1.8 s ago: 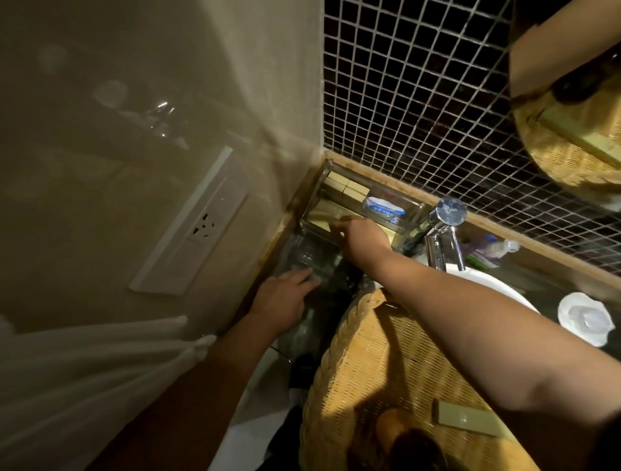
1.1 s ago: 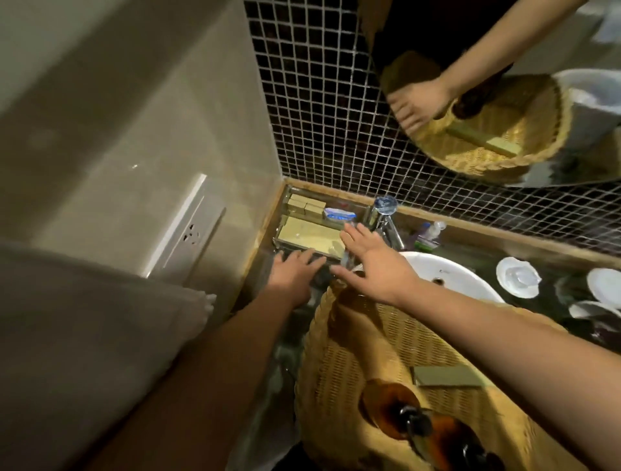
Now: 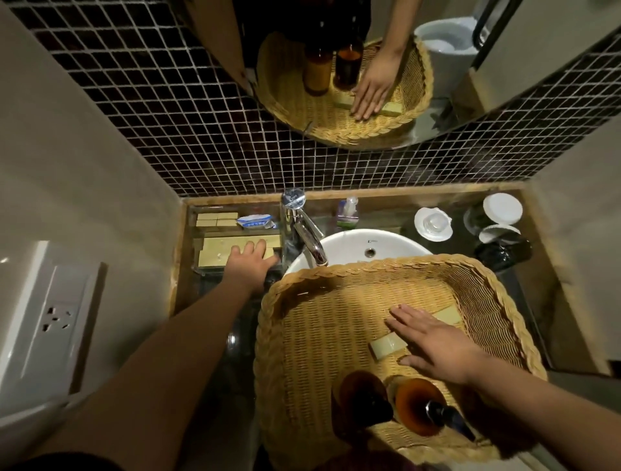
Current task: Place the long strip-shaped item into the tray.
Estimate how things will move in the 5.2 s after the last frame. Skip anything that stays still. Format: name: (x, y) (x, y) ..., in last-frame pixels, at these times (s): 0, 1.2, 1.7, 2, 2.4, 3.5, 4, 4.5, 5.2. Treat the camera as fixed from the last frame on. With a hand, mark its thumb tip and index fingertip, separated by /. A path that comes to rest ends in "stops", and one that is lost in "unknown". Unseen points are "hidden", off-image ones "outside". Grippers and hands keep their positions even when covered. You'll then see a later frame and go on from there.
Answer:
long pale yellow box: (416, 332) (354, 317) (322, 262) (238, 243) (235, 236) (236, 253) (239, 251) (238, 250) (242, 289)
left hand: (273, 286)/(276, 255) (336, 332)/(353, 307) (281, 292)/(310, 257) (206, 264)/(225, 229) (217, 256)/(226, 224) (229, 279)/(232, 242) (237, 275)/(233, 240) (240, 282)/(232, 241) (241, 251)/(223, 219)
right hand: (399, 358)/(388, 315) (385, 336)/(365, 309) (360, 288)/(335, 258) (277, 251)/(245, 231) (266, 259)/(246, 234) (243, 268)/(257, 237) (240, 269)/(261, 238) (249, 278)/(259, 238) (270, 256)/(276, 208)

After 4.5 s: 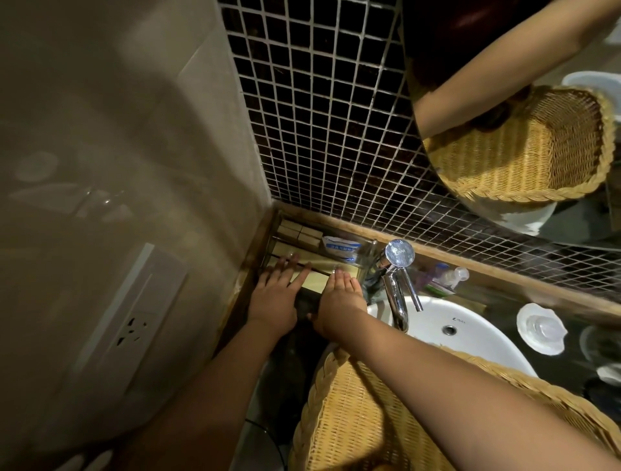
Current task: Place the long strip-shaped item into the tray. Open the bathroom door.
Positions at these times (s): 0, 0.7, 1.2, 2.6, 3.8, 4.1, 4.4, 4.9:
long pale yellow box: (314, 282) (305, 292) stops
left hand: (298, 306)/(306, 261) (329, 301)/(321, 255) (579, 368)/(565, 284) unknown
right hand: (311, 309)/(334, 268) (362, 321)/(383, 263) outside unknown

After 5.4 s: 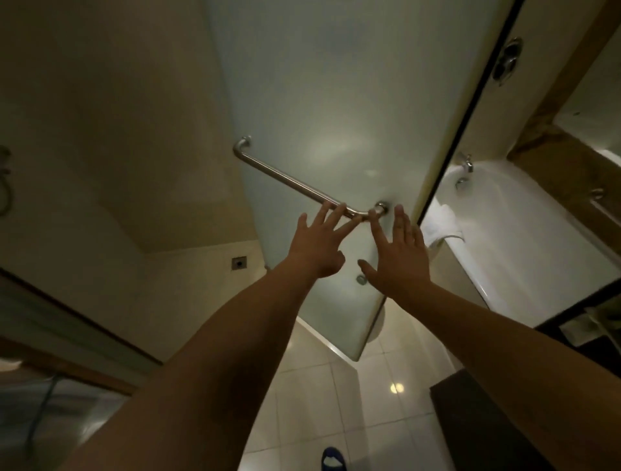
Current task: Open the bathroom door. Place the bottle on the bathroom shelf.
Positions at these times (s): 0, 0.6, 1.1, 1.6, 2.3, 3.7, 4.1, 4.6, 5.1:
frosted glass shower door: (344, 155) (185, 243) (185, 243) (185, 243) (185, 243) (185, 243) (185, 243) (185, 243) hidden
amber pump bottle with yellowish contents: hidden outside outside outside outside outside (80, 220) (78, 151) (6, 114)
dark amber pump bottle: hidden outside outside outside outside outside (118, 210) (114, 145) (39, 111)
left hand: (342, 252)/(356, 213) (5, 385)/outside outside outside outside outside (100, 238)/(77, 203) (103, 151)/(80, 142) (26, 111)/outside
right hand: (357, 260)/(377, 210) outside outside outside outside outside (118, 229)/(112, 211) (106, 155)/(102, 136) (35, 124)/(27, 102)

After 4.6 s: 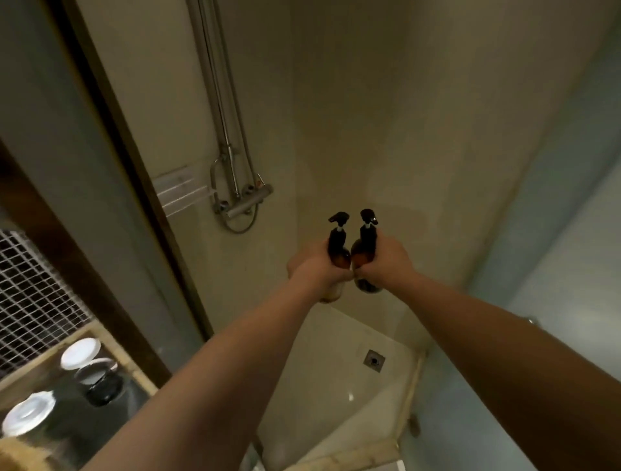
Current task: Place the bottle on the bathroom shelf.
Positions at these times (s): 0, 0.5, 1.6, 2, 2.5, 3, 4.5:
amber pump bottle with yellowish contents: (337, 262) (296, 190) (159, 167) (161, 172) (162, 173) (163, 170) (147, 174)
dark amber pump bottle: (366, 259) (318, 190) (181, 160) (185, 163) (183, 165) (185, 163) (164, 167)
left hand: (358, 272)/(343, 251) (311, 192)/(295, 174) (174, 163)/(138, 158) (175, 168)/(142, 166) (178, 165)/(149, 173) (175, 188)/(161, 156) (150, 183)/(138, 157)
right hand: (355, 269)/(362, 248) (310, 202)/(314, 181) (176, 168)/(170, 148) (179, 172)/(175, 155) (185, 173)/(172, 158) (193, 178)/(171, 154) (170, 184)/(145, 160)

